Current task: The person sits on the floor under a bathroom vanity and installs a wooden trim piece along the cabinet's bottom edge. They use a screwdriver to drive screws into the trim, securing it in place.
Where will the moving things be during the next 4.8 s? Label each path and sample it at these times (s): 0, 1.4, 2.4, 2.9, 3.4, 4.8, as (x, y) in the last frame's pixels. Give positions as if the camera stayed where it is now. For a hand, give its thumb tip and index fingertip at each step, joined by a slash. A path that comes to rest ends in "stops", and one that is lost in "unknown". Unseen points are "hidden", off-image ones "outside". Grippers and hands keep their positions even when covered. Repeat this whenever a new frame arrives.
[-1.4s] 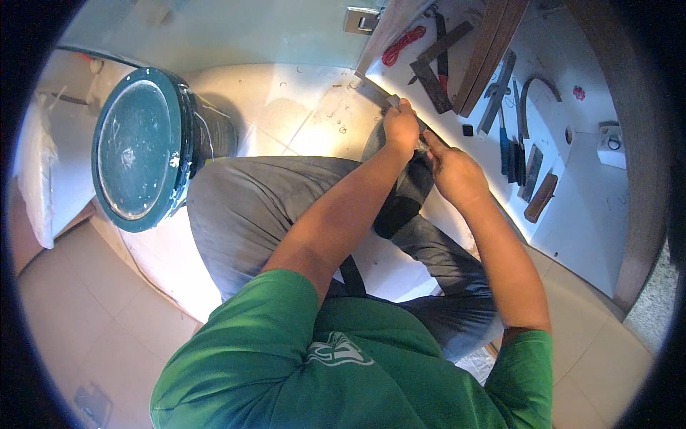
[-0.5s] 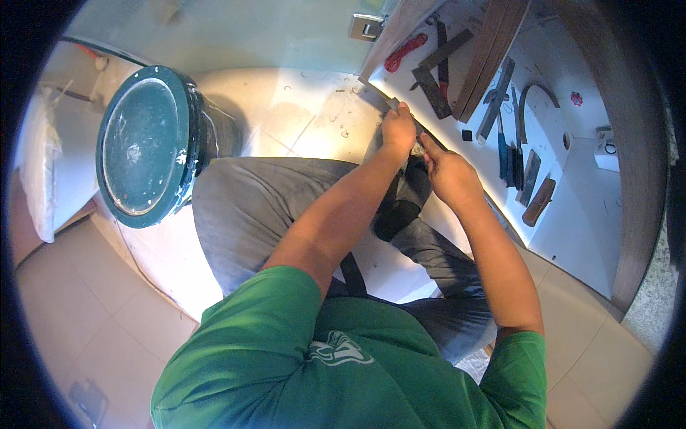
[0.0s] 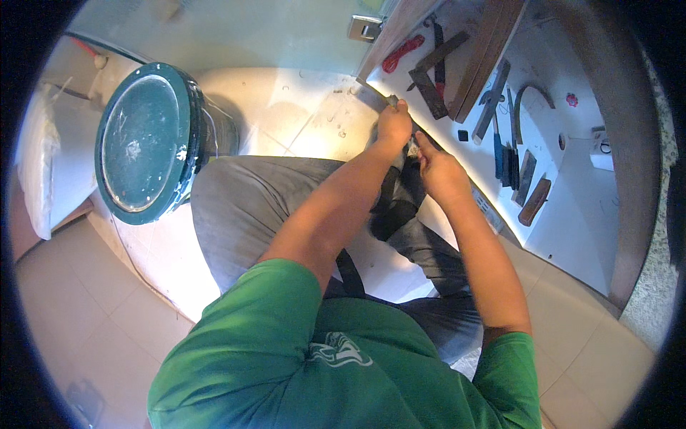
flat metal file with black and yellow handle: (412, 134) (409, 133) (407, 130) (406, 131) (405, 129) (402, 122)
left hand: (401, 100)/(400, 114) (397, 99)/(396, 113) (395, 94)/(395, 110) (391, 99)/(394, 111) (389, 95)/(392, 106) (390, 88)/(390, 100)
right hand: (421, 154)/(419, 136) (419, 154)/(417, 133) (415, 152)/(414, 131) (415, 151)/(414, 130) (411, 147)/(412, 127) (407, 139)/(408, 122)

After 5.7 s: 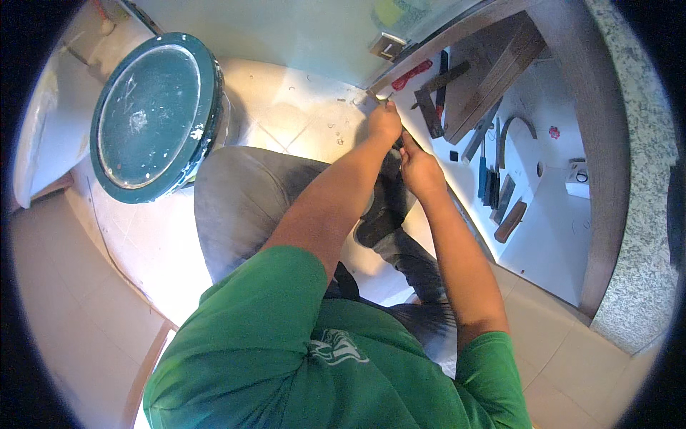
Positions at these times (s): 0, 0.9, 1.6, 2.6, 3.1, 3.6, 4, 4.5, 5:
flat metal file with black and yellow handle: (398, 134) (395, 129) (392, 129) (417, 232) (412, 229) (409, 230) (428, 224) (422, 169) (431, 177)
left hand: (390, 100)/(387, 111) (388, 95)/(385, 106) (386, 94)/(382, 106) (384, 103)/(377, 97) (338, 130)/(338, 116) (359, 123)/(373, 93) (378, 133)/(374, 125) (410, 135)/(409, 153) (427, 153)/(420, 162)
right hand: (402, 151)/(405, 134) (399, 145)/(403, 130) (396, 145)/(399, 128) (420, 251)/(419, 235) (413, 246)/(412, 231) (409, 247)/(409, 232) (420, 248)/(424, 233) (428, 204)/(434, 187) (439, 202)/(447, 188)

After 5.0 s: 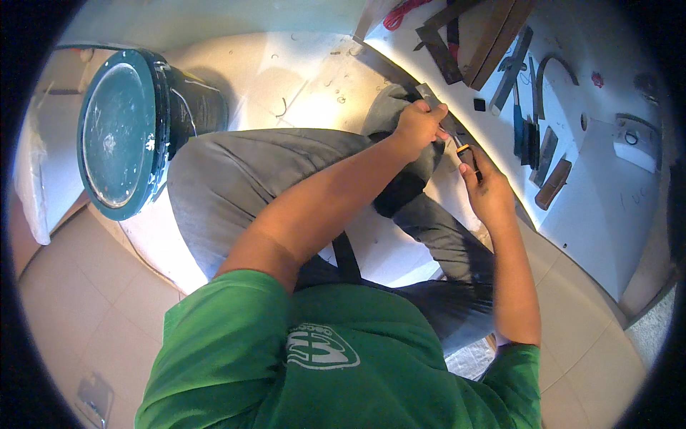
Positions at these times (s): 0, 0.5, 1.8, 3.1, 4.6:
flat metal file with black and yellow handle: (452, 135) (456, 135) (452, 125) (445, 119) (478, 156)
left hand: (445, 104)/(439, 117) (447, 106)/(445, 115) (441, 96)/(438, 105) (433, 92)/(427, 102) (471, 130)/(468, 141)
right hand: (463, 166)/(473, 148) (469, 161)/(476, 142) (469, 150)/(474, 138) (458, 142)/(463, 129) (490, 177)/(496, 166)

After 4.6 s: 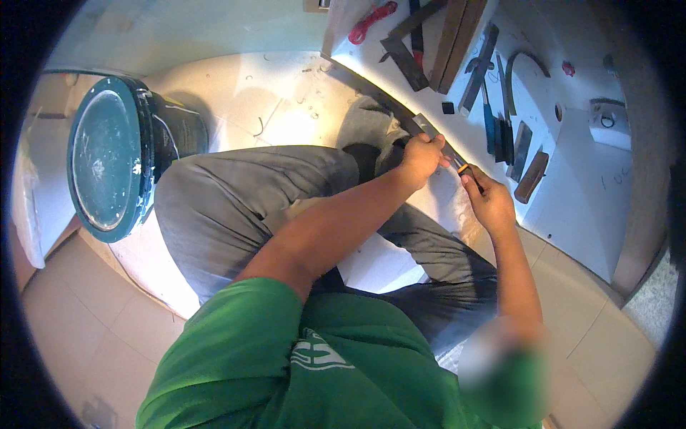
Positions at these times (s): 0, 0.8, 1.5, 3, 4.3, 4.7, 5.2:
flat metal file with black and yellow handle: (451, 159) (450, 156) (442, 147) (435, 141) (424, 131) (415, 116) (414, 118)
left hand: (443, 134)/(441, 145) (439, 134)/(440, 142) (433, 126)/(430, 135) (427, 121)/(423, 132) (415, 108)/(411, 117) (402, 95)/(398, 105) (402, 95)/(400, 107)
right hand: (464, 177)/(470, 167) (462, 176)/(466, 164) (457, 169)/(461, 158) (451, 161)/(455, 152) (439, 149)/(445, 140) (429, 138)/(437, 131) (428, 139)/(436, 133)

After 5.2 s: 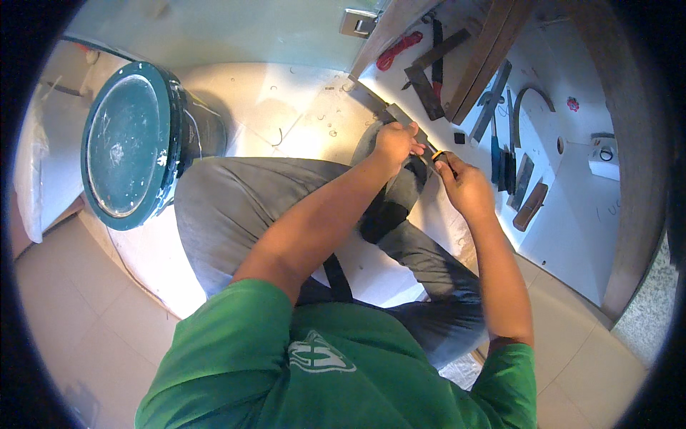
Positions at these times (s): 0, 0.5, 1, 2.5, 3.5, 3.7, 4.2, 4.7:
flat metal file with black and yellow handle: (427, 145) (429, 152) (410, 128) (441, 214) stops
left hand: (417, 121)/(414, 132) (421, 130)/(418, 140) (405, 112)/(403, 120) (376, 125)/(387, 101) (344, 80)/(336, 73) (353, 83)/(344, 77) (358, 84)/(361, 88) (358, 84)/(360, 88)
right hand: (438, 166)/(445, 160) (441, 169)/(446, 163) (427, 151)/(434, 147) (443, 234)/(442, 225) stops

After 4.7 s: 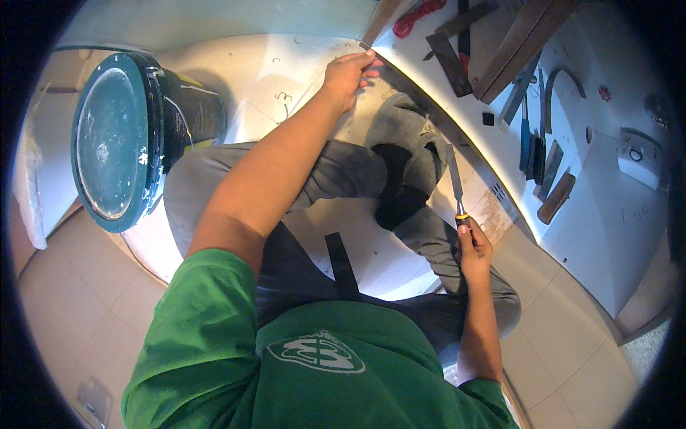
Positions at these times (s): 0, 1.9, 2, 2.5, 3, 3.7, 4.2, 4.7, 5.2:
flat metal file with black and yellow handle: (459, 201) (430, 122) (435, 123) (455, 145) (458, 138) (462, 144) (463, 144) (460, 142) (456, 137)
left hand: (373, 53)/(375, 58) (411, 82)/(412, 101) (417, 85)/(414, 102) (447, 113)/(442, 127) (444, 107)/(443, 118) (451, 113)/(450, 124) (454, 110)/(447, 122) (451, 109)/(446, 121) (447, 104)/(442, 118)
right hand: (461, 227)/(461, 217) (447, 158)/(451, 129) (451, 158)/(454, 129) (466, 176)/(473, 152) (471, 167)/(477, 144) (475, 174)/(481, 151) (476, 172)/(481, 151) (474, 173)/(479, 151) (470, 171)/(476, 149)

